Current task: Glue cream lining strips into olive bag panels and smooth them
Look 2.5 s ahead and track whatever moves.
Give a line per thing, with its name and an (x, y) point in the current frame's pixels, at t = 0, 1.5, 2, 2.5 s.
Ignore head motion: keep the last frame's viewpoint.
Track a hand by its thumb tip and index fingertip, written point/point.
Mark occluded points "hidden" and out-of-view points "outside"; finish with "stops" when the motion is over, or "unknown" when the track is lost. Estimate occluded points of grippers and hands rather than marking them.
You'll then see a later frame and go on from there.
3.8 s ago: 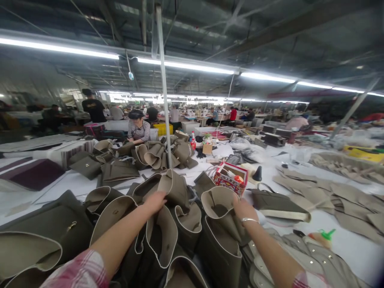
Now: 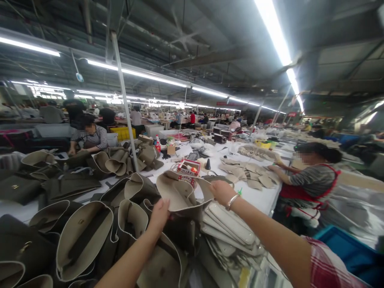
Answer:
olive bag shell with cream lining: (183, 198) outside outside outside
left hand: (173, 198)/(174, 203) (217, 237)/(223, 218) (206, 257)/(206, 247) (179, 244)/(180, 241)

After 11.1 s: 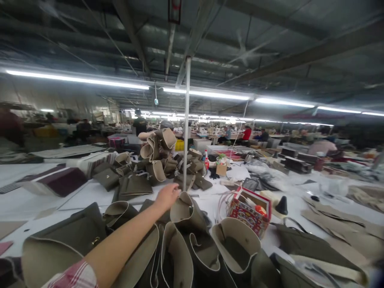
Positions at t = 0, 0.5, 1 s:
left hand: (179, 192)/(179, 189) (156, 193)/(148, 189) (139, 185)/(140, 190)

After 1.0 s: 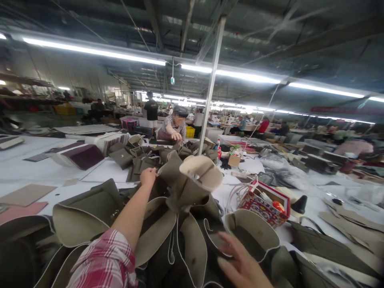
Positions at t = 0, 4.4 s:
olive bag shell: (183, 182) outside
left hand: (157, 168)/(157, 173) (105, 244)/(104, 242)

